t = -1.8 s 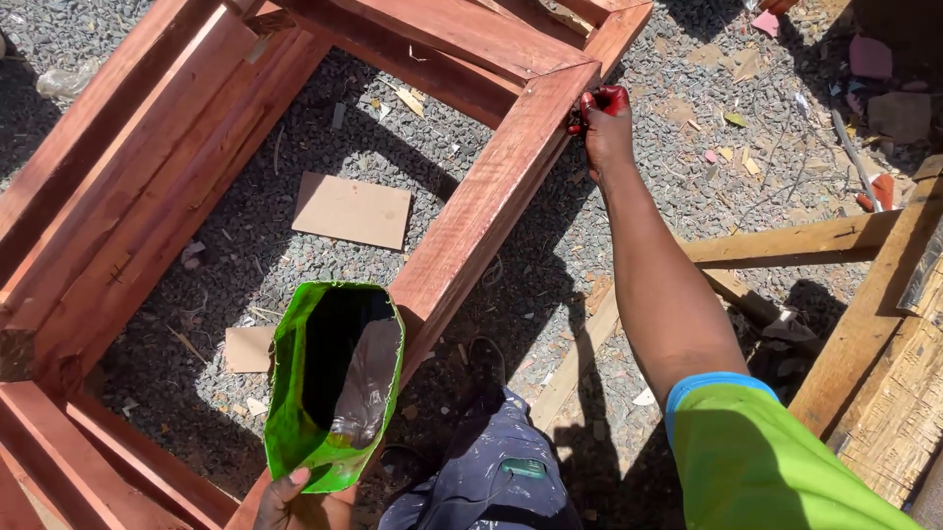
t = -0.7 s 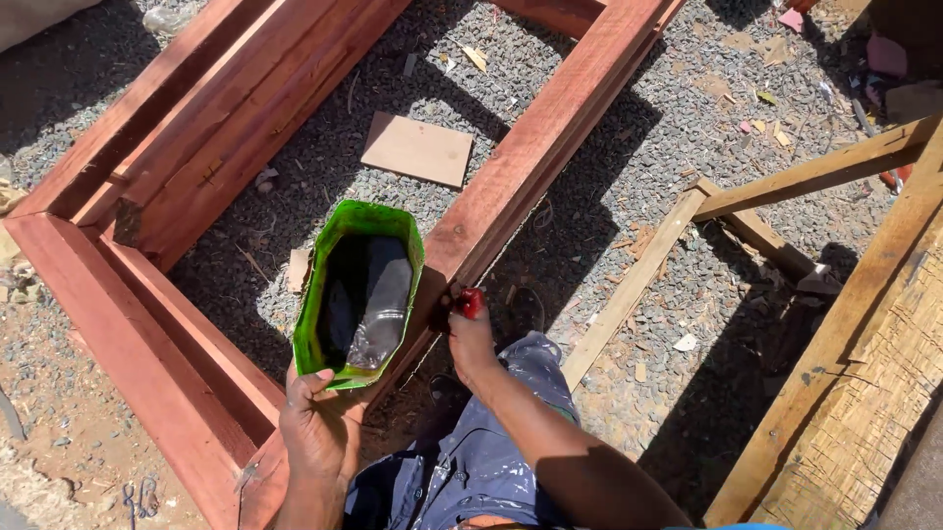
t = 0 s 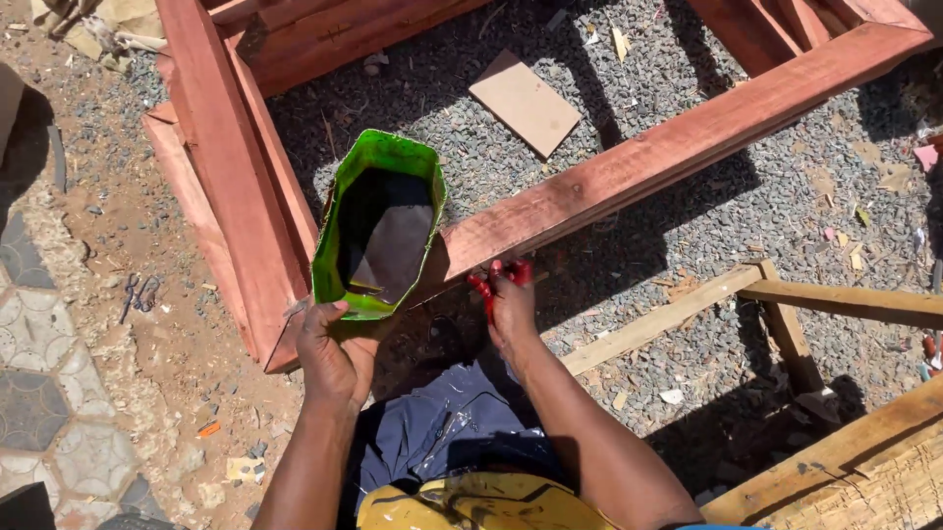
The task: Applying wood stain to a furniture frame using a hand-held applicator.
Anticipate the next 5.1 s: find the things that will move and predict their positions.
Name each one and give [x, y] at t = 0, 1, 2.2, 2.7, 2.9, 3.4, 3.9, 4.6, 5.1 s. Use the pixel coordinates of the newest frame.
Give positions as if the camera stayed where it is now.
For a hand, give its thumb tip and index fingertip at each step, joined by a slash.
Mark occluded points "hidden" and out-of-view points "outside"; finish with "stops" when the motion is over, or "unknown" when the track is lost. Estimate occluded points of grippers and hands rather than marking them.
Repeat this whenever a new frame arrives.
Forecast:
green plastic stain container: [380, 225] [157, 362] [95, 447] [113, 444] [121, 439] [181, 423] [357, 387] [650, 324] [708, 315]
small stain-soaked applicator rag: [498, 271] [383, 326] [304, 364] [381, 316] [392, 314] [147, 406] hidden hidden hidden
left hand: [346, 302]/[336, 268] [126, 462]/[118, 415] outside/[81, 495] outside/[102, 489] outside/[109, 483] [151, 512]/[154, 450] [307, 453]/[301, 381] [594, 358]/[545, 295] [654, 332]/[599, 270]
right hand: [505, 257]/[512, 254] [383, 317]/[395, 314] [309, 356]/[316, 353] [380, 316]/[392, 315] [381, 308]/[398, 308] [159, 420]/[172, 407] [396, 350]/[408, 331] [653, 325]/[659, 323] [706, 317]/[707, 319]

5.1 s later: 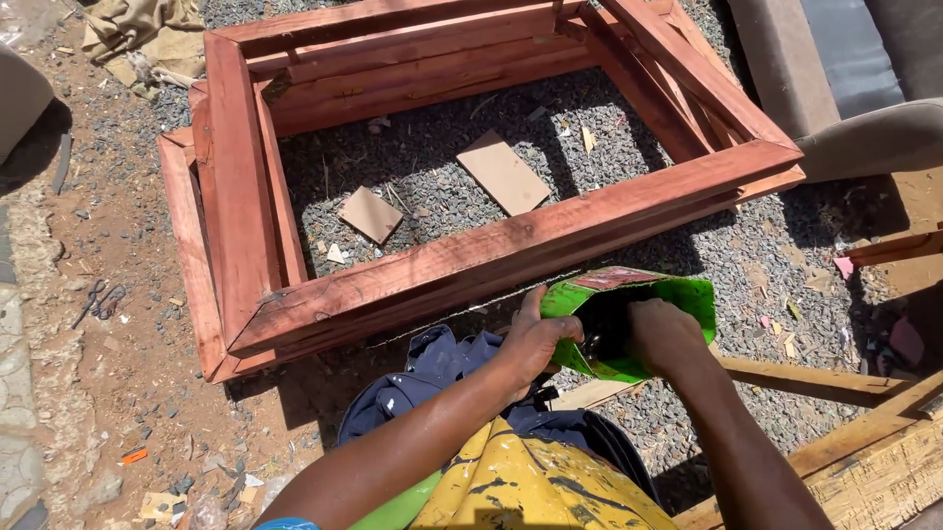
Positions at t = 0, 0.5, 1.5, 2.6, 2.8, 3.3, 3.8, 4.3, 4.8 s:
green plastic stain container: [626, 324] [623, 280] [752, 247] [779, 285] [778, 288] [791, 292] [789, 293] [802, 294] [775, 279]
small stain-soaked applicator rag: hidden hidden hidden [734, 287] [737, 287] [747, 286] [760, 290] [753, 290] [747, 290]
left hand: [581, 329]/[546, 288] [576, 276]/[546, 245] [717, 253]/[658, 228] [742, 293]/[683, 262] [738, 295]/[680, 265] [761, 300]/[695, 265] [754, 300]/[693, 266] [769, 299]/[707, 263] [734, 281]/[681, 247]
right hand: [631, 337]/[632, 340] [600, 302]/[612, 313] [708, 266]/[725, 280] [743, 289]/[763, 298] [745, 312]/[750, 311] [750, 292]/[759, 308] [762, 299]/[762, 308] [763, 284]/[777, 308] [746, 291]/[755, 300]

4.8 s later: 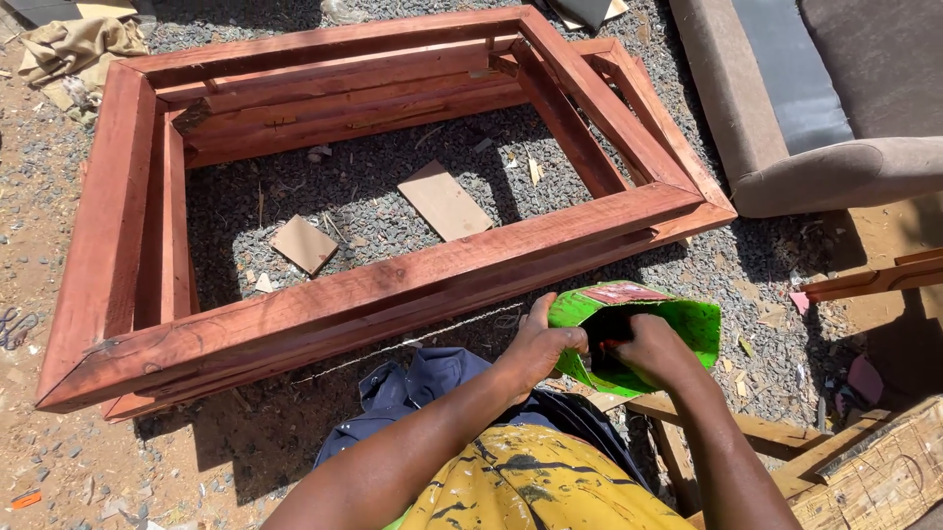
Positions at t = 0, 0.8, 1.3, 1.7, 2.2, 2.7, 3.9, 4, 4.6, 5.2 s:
green plastic stain container: [632, 337] [634, 354] [677, 352] [741, 311] [826, 251] [853, 185] [834, 182] [830, 190] [847, 200] [864, 173]
small stain-soaked applicator rag: [610, 347] [613, 337] [668, 345] [764, 324] [839, 259] [846, 186] [882, 178] [876, 190] hidden hidden
left hand: [583, 340]/[553, 296] [585, 345]/[567, 302] [635, 339]/[608, 303] [705, 310]/[663, 280] [796, 247]/[740, 231] [816, 179]/[770, 168] [825, 213]/[758, 214] [823, 221]/[756, 222] [857, 224]/[782, 222] [882, 200]/[803, 212]
right hand: [606, 349]/[620, 358] [610, 344]/[616, 366] [660, 342]/[673, 356] [771, 307]/[770, 301] [829, 258]/[828, 248] [864, 180]/[857, 172] [883, 192]/[866, 177] [881, 200]/[863, 183] [806, 225]/[788, 209] [852, 203]/[827, 201]

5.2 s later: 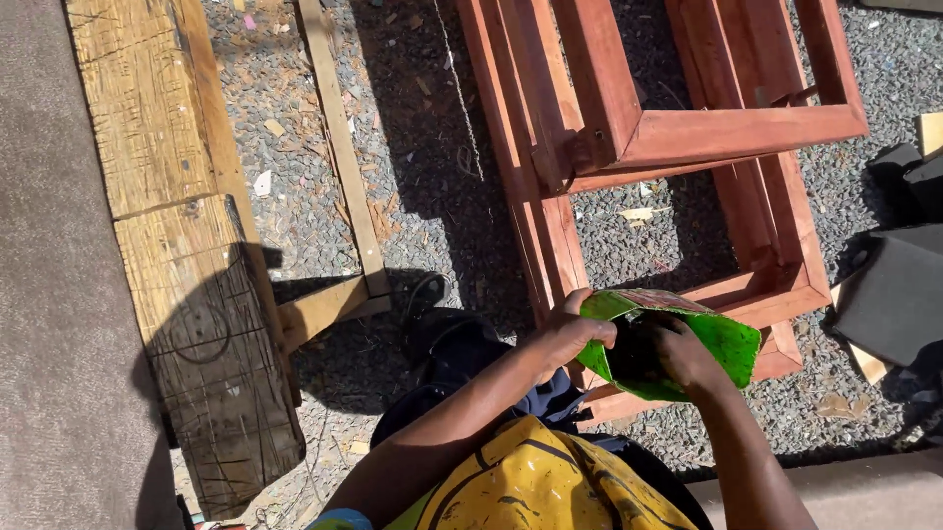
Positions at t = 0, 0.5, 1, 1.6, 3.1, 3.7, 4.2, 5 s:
green plastic stain container: [666, 343] [651, 358] [644, 372] [630, 366] [607, 351] [615, 350] [586, 317] [530, 232]
small stain-soaked applicator rag: hidden hidden hidden [621, 366] [608, 346] [625, 354] [603, 326] [544, 228]
left hand: [622, 344]/[597, 295] [603, 366]/[573, 313] [595, 377]/[567, 325] [583, 377]/[554, 327] [563, 378]/[533, 326] [573, 375]/[542, 321] [549, 350]/[519, 303] [492, 221]/[500, 205]
right hand: [615, 345]/[616, 338] [614, 353]/[627, 375] [623, 378]/[619, 368] [611, 383]/[610, 363] [610, 361]/[602, 338] [620, 361]/[618, 337] [603, 319]/[600, 302] [543, 235]/[556, 218]

